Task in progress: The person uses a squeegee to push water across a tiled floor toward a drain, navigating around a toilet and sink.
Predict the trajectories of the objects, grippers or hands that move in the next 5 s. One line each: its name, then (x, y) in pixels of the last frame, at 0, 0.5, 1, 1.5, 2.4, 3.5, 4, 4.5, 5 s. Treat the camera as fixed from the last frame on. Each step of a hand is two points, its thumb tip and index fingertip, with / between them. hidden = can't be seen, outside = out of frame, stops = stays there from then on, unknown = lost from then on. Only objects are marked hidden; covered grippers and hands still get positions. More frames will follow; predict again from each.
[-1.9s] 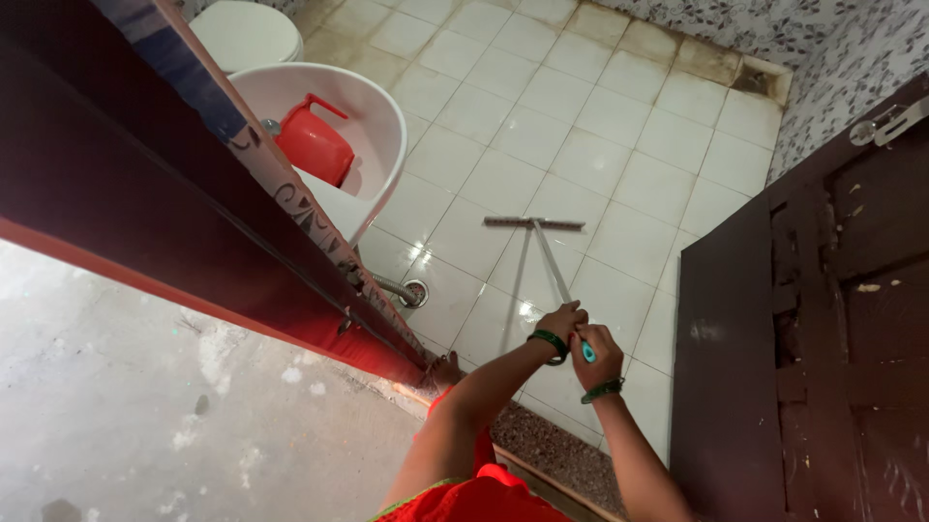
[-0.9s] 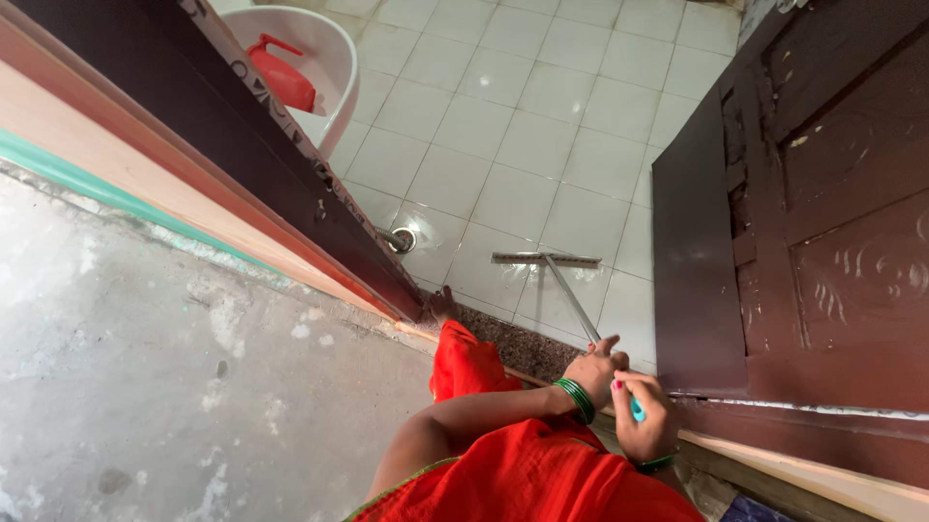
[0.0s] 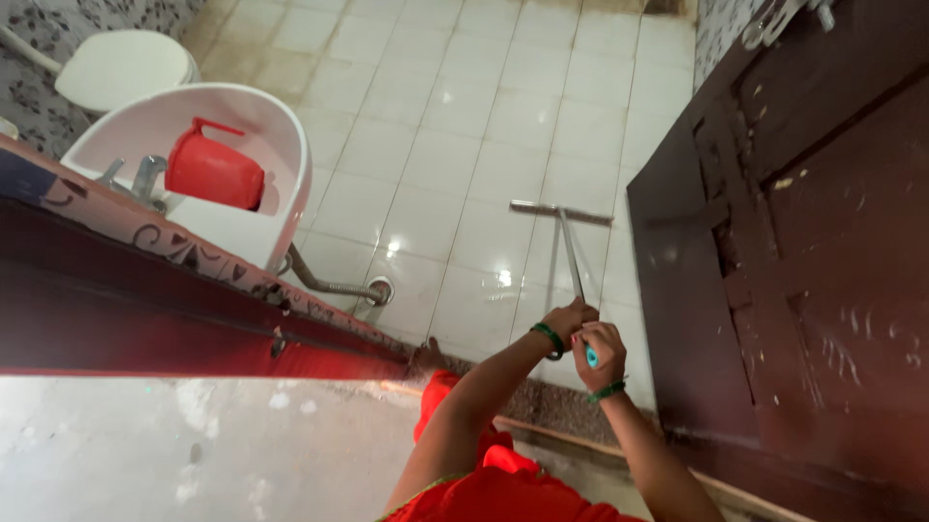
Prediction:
long-handled floor squeegee with teal grip: (572, 260) (596, 364) (601, 445) (485, 276) (542, 373) (556, 267) (596, 326) (614, 459) (496, 350)
left hand: (587, 334)/(596, 322) (618, 446)/(619, 432) (645, 514)/(647, 502) (538, 352)/(534, 347) (606, 442)/(593, 437) (575, 329)/(575, 324) (622, 405)/(610, 396) outside/(669, 521) (561, 412)/(559, 402)
right hand: (574, 334)/(577, 336) (614, 463)/(618, 465) outside (518, 386)/(521, 387) (585, 481)/(583, 485) (548, 350)/(551, 353) (588, 416)/(590, 421) outside (540, 462)/(546, 462)

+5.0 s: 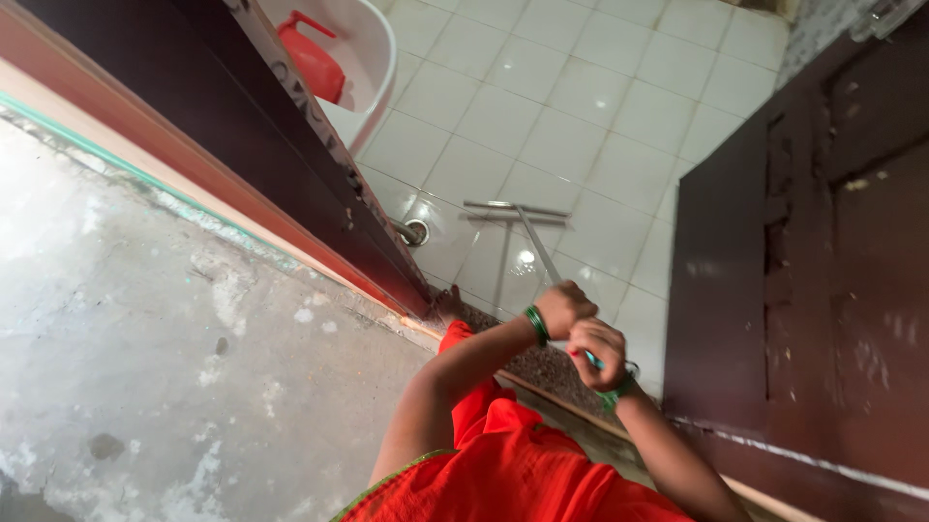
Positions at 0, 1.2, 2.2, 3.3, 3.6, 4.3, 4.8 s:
long-handled floor squeegee with teal grip: (540, 251) (584, 305) (548, 356) (595, 396) (592, 377) (573, 276) (594, 224)
left hand: (588, 327)/(588, 317) (629, 388)/(621, 382) (588, 452)/(583, 436) (630, 490)/(624, 479) (616, 470)/(614, 459) (592, 369)/(590, 363) (619, 311)/(607, 309)
right hand: (571, 344)/(575, 348) (619, 407)/(620, 416) (582, 472)/(571, 472) outside (619, 495)/(607, 498) (584, 360)/(572, 367) (607, 291)/(596, 302)

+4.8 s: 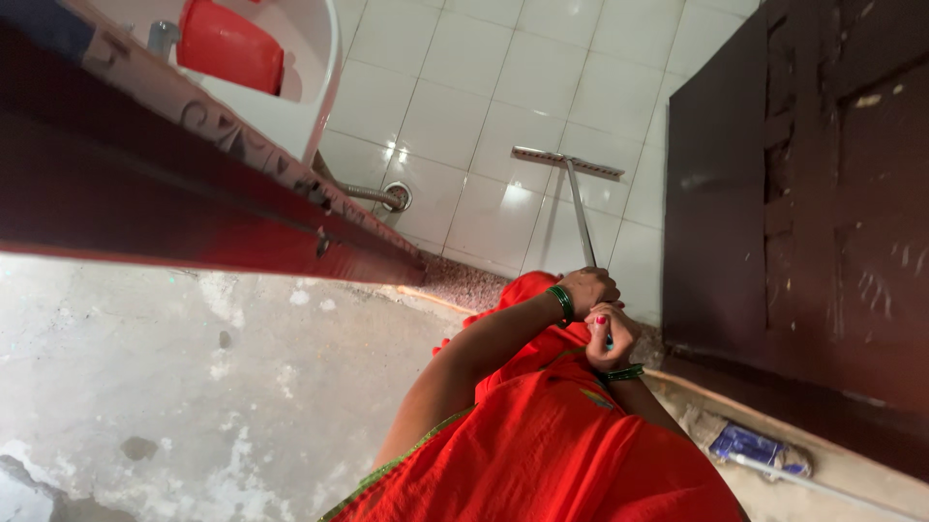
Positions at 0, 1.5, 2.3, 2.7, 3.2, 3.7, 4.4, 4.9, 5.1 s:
long-handled floor squeegee with teal grip: (582, 220) (578, 126) (608, 37) outside outside outside outside outside outside
left hand: (617, 308)/(604, 305) (605, 216)/(612, 210) (614, 129)/(621, 122) (641, 70)/(665, 47) outside outside outside outside outside
right hand: (601, 312)/(591, 320) (624, 214)/(617, 212) (623, 114)/(617, 112) (654, 40)/(644, 39) outside outside outside outside outside

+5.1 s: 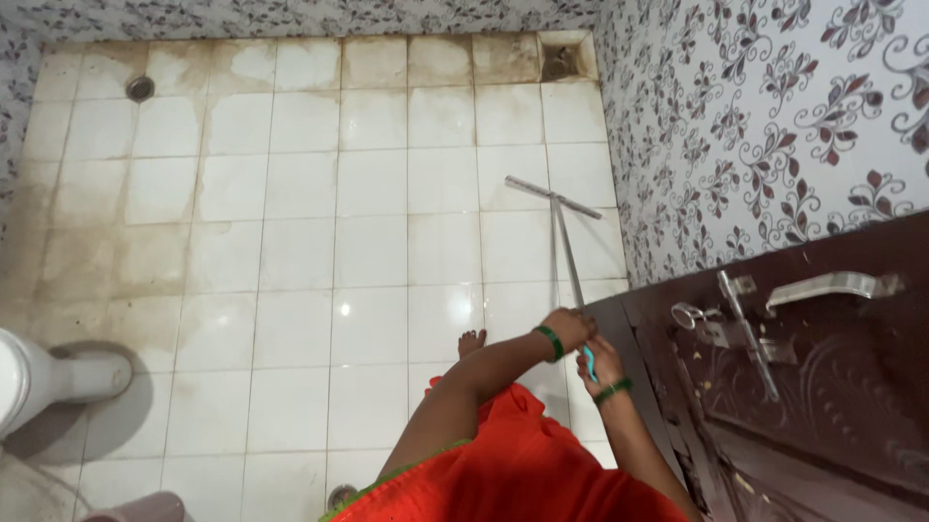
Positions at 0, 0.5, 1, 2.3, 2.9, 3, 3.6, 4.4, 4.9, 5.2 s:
long-handled floor squeegee with teal grip: (569, 258) (536, 256) (525, 365) (362, 308) (459, 428) (453, 434) (275, 373) (419, 445) (433, 469) (312, 481)
left hand: (582, 344)/(589, 333) (556, 333)/(560, 327) (602, 447)/(604, 434) (450, 363)/(443, 344) (566, 484)/(566, 467) (560, 484)/(559, 469) (358, 398)/(355, 386) (542, 482)/(530, 458) (543, 497)/(538, 477) (406, 485)/(404, 472)
right hand: (586, 335)/(582, 332) (557, 332)/(548, 328) (601, 447)/(592, 432) (451, 352)/(445, 342) (565, 484)/(551, 459) (560, 484)/(546, 461) (362, 397)/(358, 383) (548, 474)/(534, 455) (549, 504)/(529, 481) (421, 489)/(407, 469)

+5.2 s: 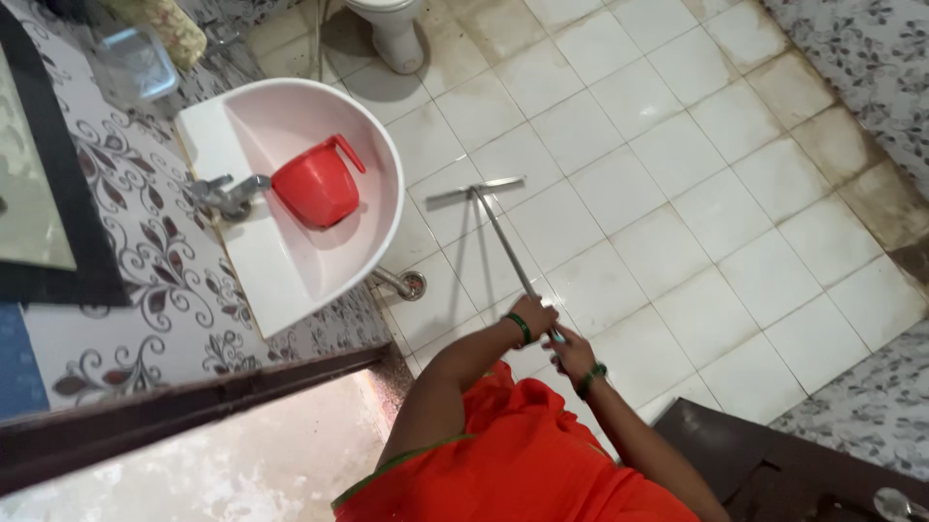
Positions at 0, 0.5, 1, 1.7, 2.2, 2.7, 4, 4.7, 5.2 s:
long-handled floor squeegee with teal grip: (507, 246) (461, 211) (545, 341) (654, 381) (752, 318) (689, 400) (662, 441) (640, 393) (599, 451)
left hand: (545, 328)/(550, 321) (510, 278)/(516, 265) (597, 467)/(602, 445) (632, 493)/(647, 482) (694, 380)/(720, 372) (626, 495)/(652, 494) outside (593, 485)/(601, 480) outside
right hand: (552, 343)/(552, 322) (519, 288)/(515, 275) (614, 481)/(610, 460) (641, 505)/(643, 481) (710, 383)/(712, 368) (632, 506)/(638, 489) outside (591, 499)/(597, 483) outside

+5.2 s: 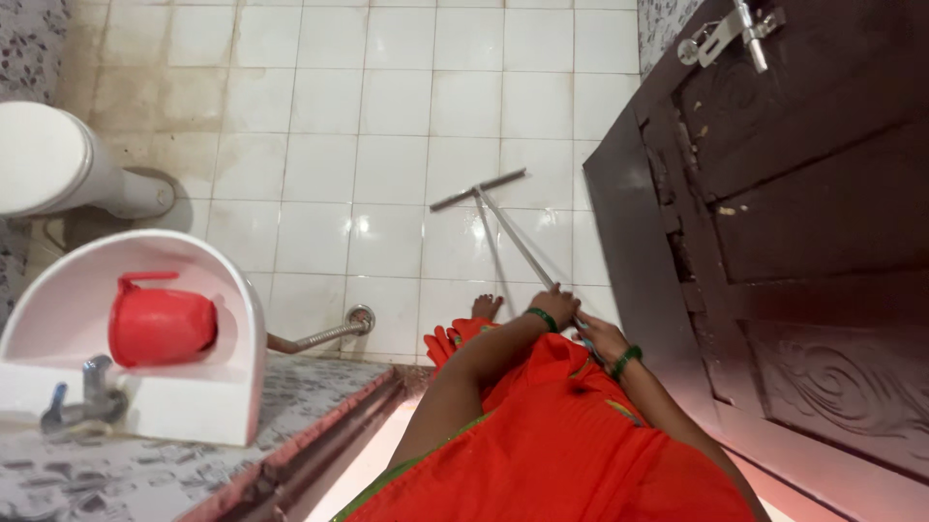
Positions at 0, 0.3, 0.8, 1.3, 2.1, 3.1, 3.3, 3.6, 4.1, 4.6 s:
long-handled floor squeegee with teal grip: (518, 241) (560, 308) (524, 328) (425, 296) (522, 402) (553, 423) (554, 379) (553, 381) (540, 484) outside
left hand: (578, 325)/(576, 303) (631, 404)/(638, 388) (581, 401)/(583, 388) (484, 361)/(483, 345) (597, 482)/(597, 459) outside/(604, 501) (573, 458)/(585, 432) (570, 469)/(587, 446) outside outside
right hand: (579, 325)/(573, 309) (643, 408)/(633, 384) (585, 413)/(575, 389) (487, 370)/(484, 354) (607, 498)/(596, 471) outside/(610, 510) (578, 454)/(578, 446) (572, 467)/(576, 458) outside outside

